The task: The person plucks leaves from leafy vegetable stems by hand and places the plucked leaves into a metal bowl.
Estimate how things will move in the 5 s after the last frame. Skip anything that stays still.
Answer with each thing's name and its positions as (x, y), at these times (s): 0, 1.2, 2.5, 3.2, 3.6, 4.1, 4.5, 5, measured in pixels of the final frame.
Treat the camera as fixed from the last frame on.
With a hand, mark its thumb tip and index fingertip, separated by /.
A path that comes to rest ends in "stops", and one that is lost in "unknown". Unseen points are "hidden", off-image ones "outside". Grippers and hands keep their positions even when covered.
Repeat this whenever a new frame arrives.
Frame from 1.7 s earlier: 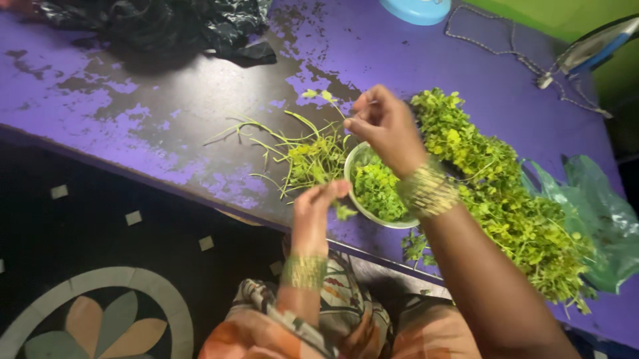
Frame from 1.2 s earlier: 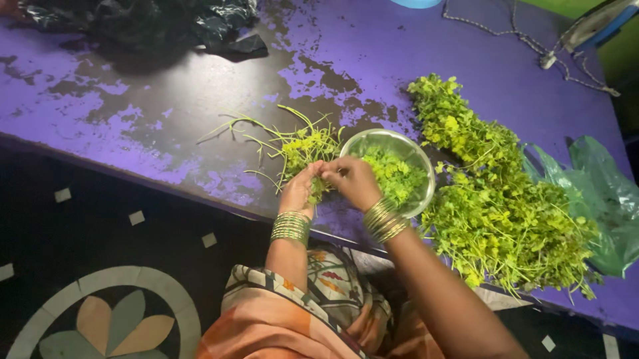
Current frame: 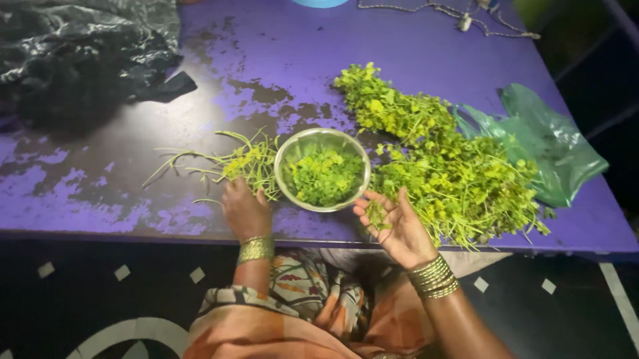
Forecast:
left hand: (263, 192)/(243, 185) (338, 242)/(337, 227) (332, 240)/(327, 225) (332, 240)/(326, 225) (329, 241)/(323, 225) (328, 242)/(322, 226) (391, 222)/(391, 214) (398, 196)/(399, 192)
right hand: (401, 189)/(365, 195) (508, 175)/(500, 173) (562, 214)/(563, 199) (454, 192)/(456, 188) (487, 198)/(486, 194) (501, 214)/(511, 205) (475, 222)/(478, 215) (485, 220)/(486, 215)

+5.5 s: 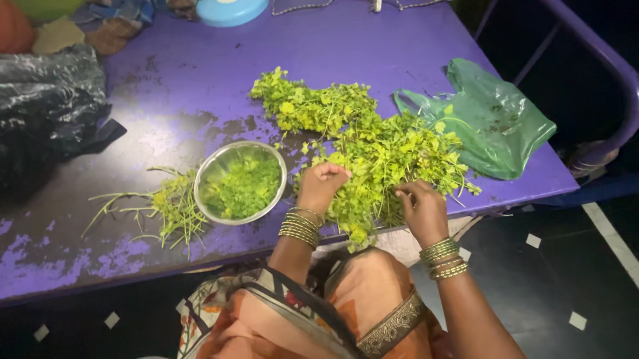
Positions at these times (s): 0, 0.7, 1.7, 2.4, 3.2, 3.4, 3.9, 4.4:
leafy coriander sprig: hidden (315, 147) (385, 195) (369, 201) (355, 204) (354, 205) (368, 197) (374, 201)
left hand: (349, 174)/(347, 173) (326, 162)/(325, 162) (376, 207)/(371, 205) (359, 197)/(364, 201) (350, 199)/(353, 200) (351, 202)/(356, 199) (349, 212)/(354, 197) (357, 202)/(348, 181)
right hand: (398, 195)/(399, 191) (397, 197)/(395, 199) (416, 181)/(411, 178) (394, 196)/(395, 192) (417, 188)/(447, 165) (427, 184)/(454, 167) (384, 187)/(376, 195) (391, 188)/(389, 190)

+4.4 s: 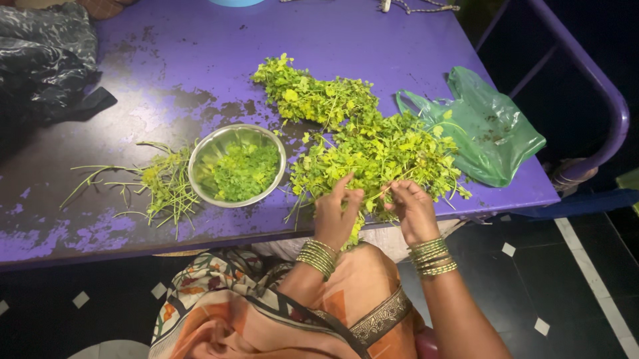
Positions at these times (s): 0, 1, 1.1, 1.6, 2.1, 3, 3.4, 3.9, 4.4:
leafy coriander sprig: (377, 196) (388, 199) (401, 195) (407, 196) (410, 193) hidden hidden hidden hidden
thin coriander sprig: hidden hidden hidden hidden hidden (352, 234) (345, 248) (326, 237) (335, 234)
left hand: (364, 195)/(356, 174) (319, 160)/(333, 155) (295, 160)/(319, 153) (329, 285)/(373, 232) (338, 197)/(336, 153) (344, 224)/(354, 229) (346, 227)/(359, 235) (322, 215)/(332, 211) (332, 224)/(332, 209)
right hand: (396, 185)/(394, 186) (412, 180)/(408, 179) (423, 179)/(418, 178) (429, 180)/(423, 179) (430, 179)/(425, 178) (403, 154)/(413, 147) (394, 197)/(388, 195) (326, 250)/(328, 242) (337, 230)/(336, 232)

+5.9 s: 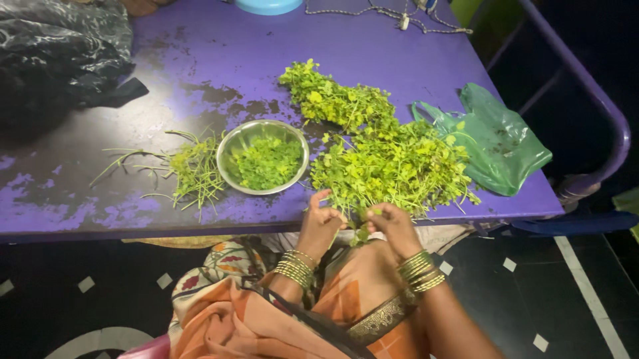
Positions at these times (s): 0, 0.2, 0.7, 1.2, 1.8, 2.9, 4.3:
thin coriander sprig: (354, 221) (307, 224) (280, 206) (371, 216) (466, 226) (382, 224) (369, 217)
left hand: (342, 218)/(334, 198) (309, 215)/(310, 218) (282, 204)/(260, 175) (378, 246)/(389, 188) (484, 221)/(479, 180) (379, 229)/(374, 188) (364, 218)/(364, 217)
right hand: (370, 214)/(367, 213) (381, 189)/(378, 184) (329, 155)/(329, 143) (487, 190)/(497, 178) (488, 178)/(489, 173) (430, 190)/(424, 186) (376, 217)/(371, 208)

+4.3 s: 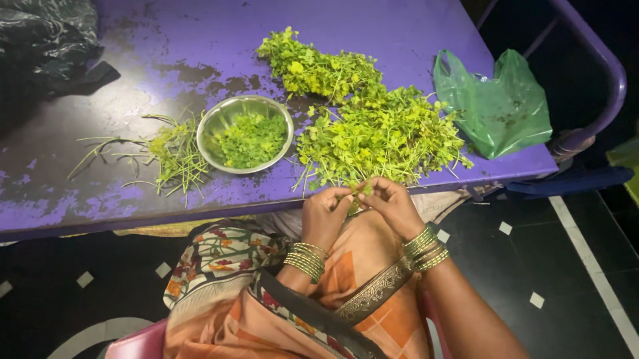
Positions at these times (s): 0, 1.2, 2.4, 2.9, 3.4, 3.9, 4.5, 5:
thin coriander sprig: (355, 195) (351, 211) hidden hidden hidden hidden hidden hidden
coriander sprig: hidden hidden hidden hidden hidden (355, 193) (345, 180) (351, 182)
left hand: (350, 197)/(350, 196) (348, 206)/(351, 212) (330, 151)/(332, 153) (290, 212)/(310, 208) (278, 195)/(299, 192) (279, 198)/(298, 196) (337, 164)/(341, 163) (339, 181)/(340, 184)
right hand: (363, 195)/(358, 187) (371, 197)/(367, 198) (400, 181)/(400, 185) (362, 187)/(362, 189) (318, 135)/(317, 132) (352, 184)/(354, 179) (346, 173)/(350, 172) (372, 152)/(363, 152)

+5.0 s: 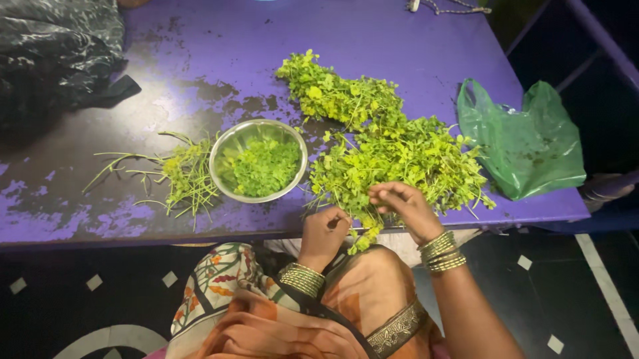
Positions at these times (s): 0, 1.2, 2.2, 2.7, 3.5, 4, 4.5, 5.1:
coriander sprig: (359, 221) (363, 221) (358, 232) (355, 235) (345, 224) (336, 228) (351, 225) (349, 229)
left hand: (346, 220)/(348, 222) (353, 225)/(350, 224) (342, 214)/(347, 220) (347, 219)/(353, 227) (311, 200)/(314, 202) (319, 200)/(325, 205) (337, 212)/(343, 217) (339, 221)/(338, 224)
right hand: (383, 191)/(374, 189) (368, 209)/(371, 193) (366, 204)/(360, 208) (358, 214)/(357, 220) (345, 207)/(335, 219) (336, 220)/(333, 224) (353, 213)/(350, 213) (348, 212)/(345, 219)

